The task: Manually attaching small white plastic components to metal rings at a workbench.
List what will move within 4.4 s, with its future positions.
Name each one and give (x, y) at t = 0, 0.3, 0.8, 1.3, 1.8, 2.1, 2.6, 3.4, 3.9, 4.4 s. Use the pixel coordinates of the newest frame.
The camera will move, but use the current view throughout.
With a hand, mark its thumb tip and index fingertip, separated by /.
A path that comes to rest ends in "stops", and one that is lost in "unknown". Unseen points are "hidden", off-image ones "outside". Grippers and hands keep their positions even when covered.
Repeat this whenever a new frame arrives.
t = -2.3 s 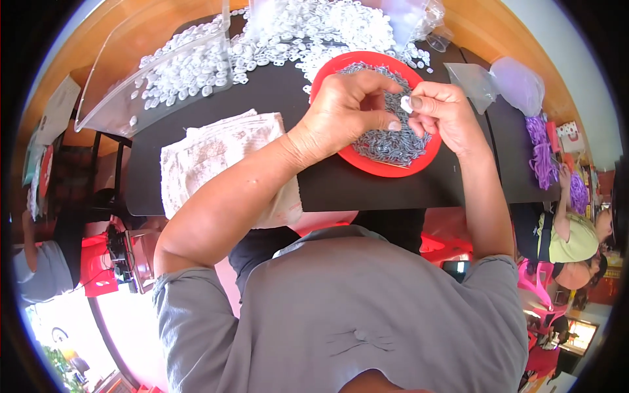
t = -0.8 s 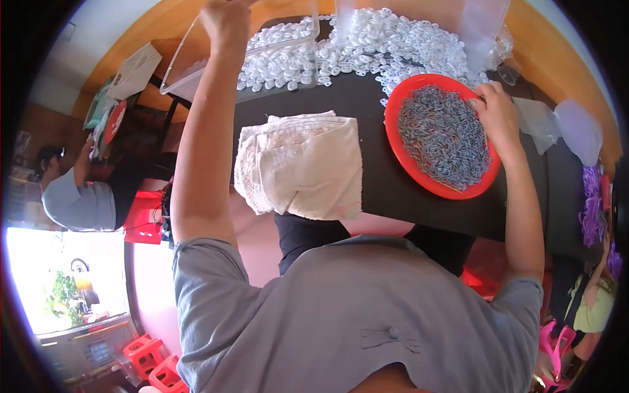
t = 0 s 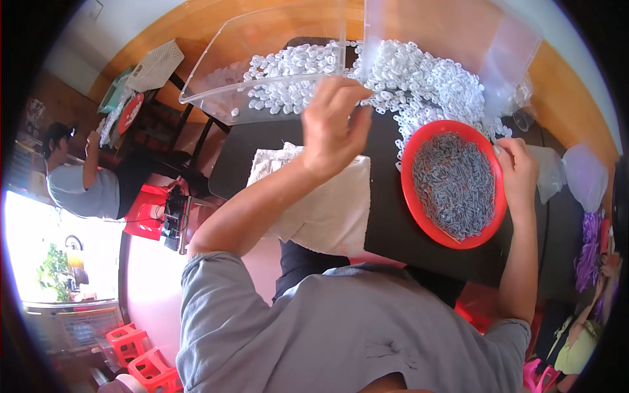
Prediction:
clear plastic bin of white parts: (275, 64) (271, 68) (240, 79) (237, 86) (237, 88) (236, 85) (237, 86) (241, 83) (246, 79) (242, 83)
left hand: (362, 114)/(362, 89) (281, 92)/(256, 82) (235, 121)/(207, 114) (237, 121)/(208, 116) (239, 123)/(211, 114) (240, 122)/(211, 115) (241, 122)/(212, 113) (240, 122)/(212, 112) (240, 119)/(215, 112) (236, 122)/(211, 118)
right hand: (503, 149)/(502, 143) (431, 124)/(427, 120) (333, 39)/(337, 37) (340, 48)/(347, 50) (382, 53)/(382, 55) (376, 49)/(379, 48) (374, 50)/(381, 48) (347, 39)/(350, 39) (370, 54)/(379, 57) (364, 62)/(373, 66)

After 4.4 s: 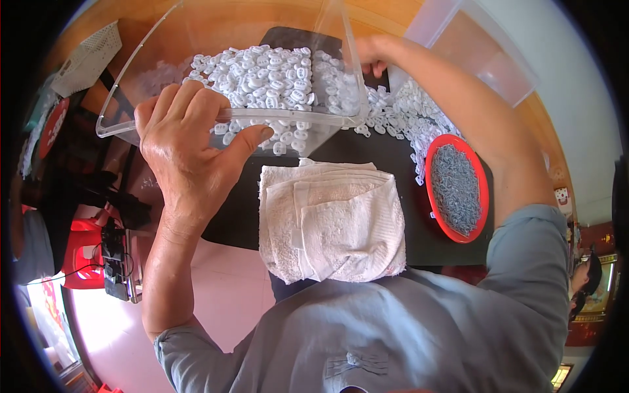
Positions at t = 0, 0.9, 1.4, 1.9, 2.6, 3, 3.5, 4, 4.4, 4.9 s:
clear plastic bin of white parts: (244, 72) (246, 71) (238, 68) (248, 63) (280, 52) (271, 44) stops
bunch of loose white plastic components: (378, 106) (370, 111) (366, 134) (369, 139) (370, 141) (364, 140) (373, 143) (383, 143) (395, 133) (408, 134)
left hand: (258, 132)/(220, 123) (246, 132)/(210, 118) (249, 130)/(215, 116) (265, 119)/(222, 115) (294, 88)/(254, 74) (292, 104)/(269, 100) (332, 159)/(298, 133) (379, 174)/(333, 138) (398, 152)/(373, 121) (432, 116)/(424, 94)
right hand: (355, 63)/(361, 68) (321, 65)/(313, 60) (346, 109)/(347, 103) (357, 89)/(356, 92) (365, 107)/(360, 100) (365, 109)/(356, 104) (417, 137)/(413, 131) (476, 151)/(477, 145) (472, 164)/(470, 161) (479, 177)/(470, 167)

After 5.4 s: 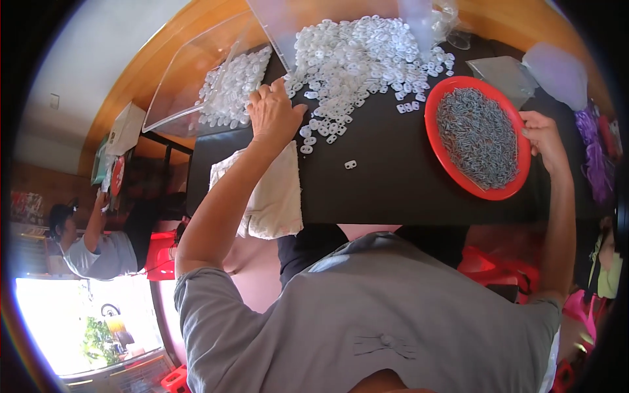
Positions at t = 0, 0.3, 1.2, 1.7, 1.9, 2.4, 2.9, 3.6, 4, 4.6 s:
red bowl of metal pins: (478, 138) (487, 138) (499, 141) (498, 142) (502, 145) (494, 143) stops
bunch of loose white plastic components: (329, 103) (329, 100) (325, 106) (328, 99) (328, 99) (328, 99) (328, 97) (338, 97) (320, 87) (320, 87)
left hand: (300, 106)/(280, 81) (312, 96)/(287, 76) (334, 170)/(316, 130) (317, 137)/(288, 131) (293, 129)/(268, 125) (302, 117)/(284, 92) (297, 85)/(283, 68) (324, 99)/(308, 82) (356, 108)/(353, 103) (353, 111)/(351, 107)
right hand: (524, 131)/(514, 118) (530, 130)/(522, 121) (535, 135)/(531, 134) (534, 139)/(532, 135) (541, 140)/(541, 131) (397, 162)/(391, 156) (367, 131)/(364, 126) (384, 116)/(385, 112) stops

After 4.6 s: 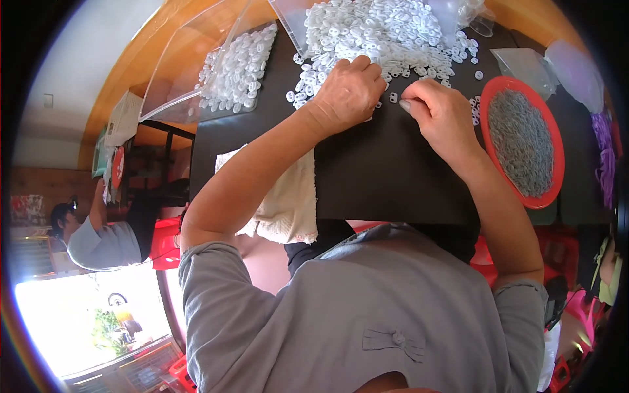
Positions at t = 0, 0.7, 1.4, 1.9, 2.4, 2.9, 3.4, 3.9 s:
small white plastic component: hidden hidden hidden (400, 83) (404, 84) (414, 75) stops
left hand: (371, 96)/(370, 91) (373, 85)/(373, 82) (374, 93)/(374, 88) (392, 88)/(388, 85) (398, 78)/(399, 88) (399, 99)/(391, 89) (403, 100)/(393, 88) (397, 94)/(394, 88)
right hand: (409, 100)/(411, 97) (412, 93)/(413, 90) (417, 89)/(417, 85) (418, 84)/(415, 76) (408, 86)/(403, 75) (419, 77)/(418, 74) stops

